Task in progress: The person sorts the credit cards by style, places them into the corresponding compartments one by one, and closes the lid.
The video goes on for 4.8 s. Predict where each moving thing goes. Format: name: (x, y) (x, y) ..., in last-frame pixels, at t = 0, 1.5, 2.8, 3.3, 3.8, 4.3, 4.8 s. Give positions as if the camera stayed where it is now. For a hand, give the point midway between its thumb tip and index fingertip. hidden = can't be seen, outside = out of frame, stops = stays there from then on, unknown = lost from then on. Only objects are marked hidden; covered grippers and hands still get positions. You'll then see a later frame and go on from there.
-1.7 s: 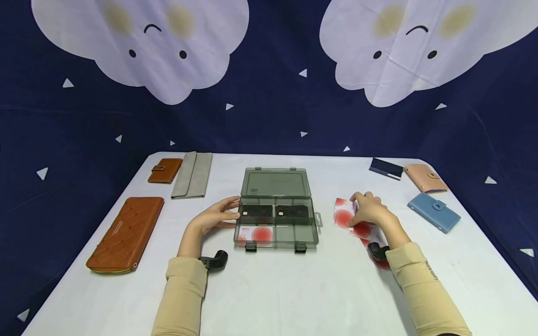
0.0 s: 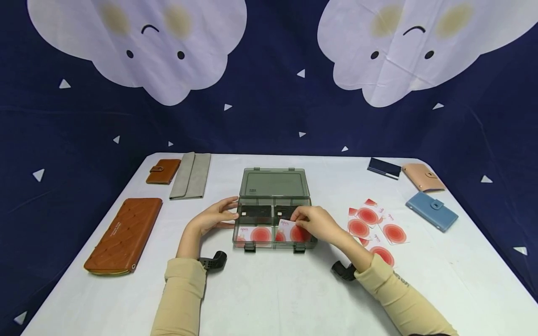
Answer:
white card with red circle: (370, 212) (368, 212) (352, 205) (321, 199) (273, 216) (256, 231) (254, 234)
right hand: (295, 223) (359, 209) (357, 201) (328, 197) (288, 212) (269, 227) (285, 222)

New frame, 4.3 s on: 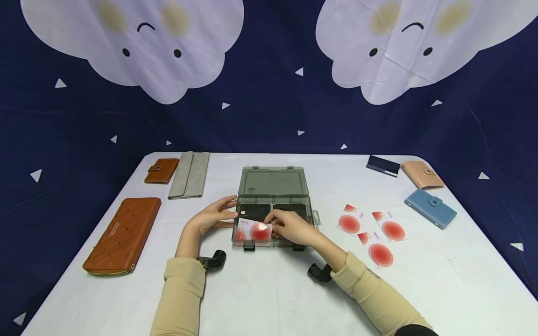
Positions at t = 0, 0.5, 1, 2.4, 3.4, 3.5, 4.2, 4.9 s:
white card with red circle: (351, 220) (351, 220) (351, 220) (335, 208) (293, 231) stops
right hand: (268, 226) (284, 221) (340, 210) (342, 203) (297, 224) (296, 225) (315, 219) (377, 247)

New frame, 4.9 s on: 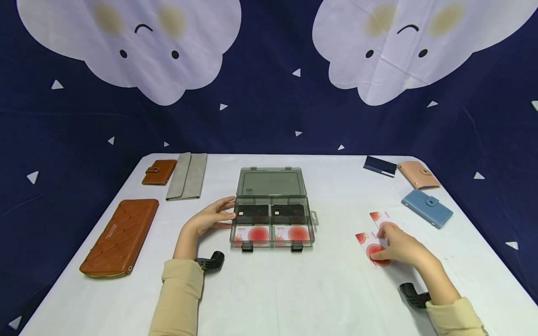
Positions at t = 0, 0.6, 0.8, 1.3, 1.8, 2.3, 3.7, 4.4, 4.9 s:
white card with red circle: (373, 249) (355, 236) (350, 231) (339, 205) (288, 203) (257, 230) (252, 233) stops
white card with red circle: (384, 222) (384, 222) (384, 222) (384, 222) (384, 222) (384, 222) hidden (354, 219) (345, 217)
right hand: (375, 247) (356, 236) (354, 232) (349, 203) (301, 201) (269, 224) (361, 215) (355, 226) (348, 219)

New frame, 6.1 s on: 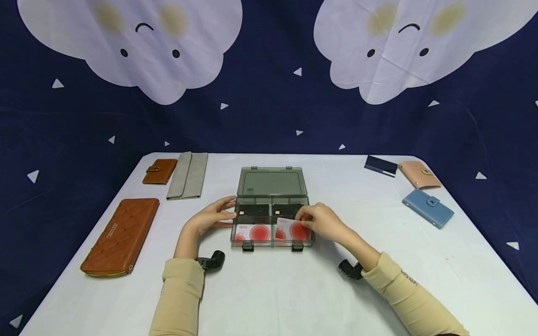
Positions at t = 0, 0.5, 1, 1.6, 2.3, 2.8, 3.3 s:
left hand: (236, 206) (236, 206) (236, 206) (236, 206) (251, 222) (255, 242) unknown
right hand: (299, 223) (302, 193) (304, 179) (302, 158) (298, 233) (294, 251) unknown

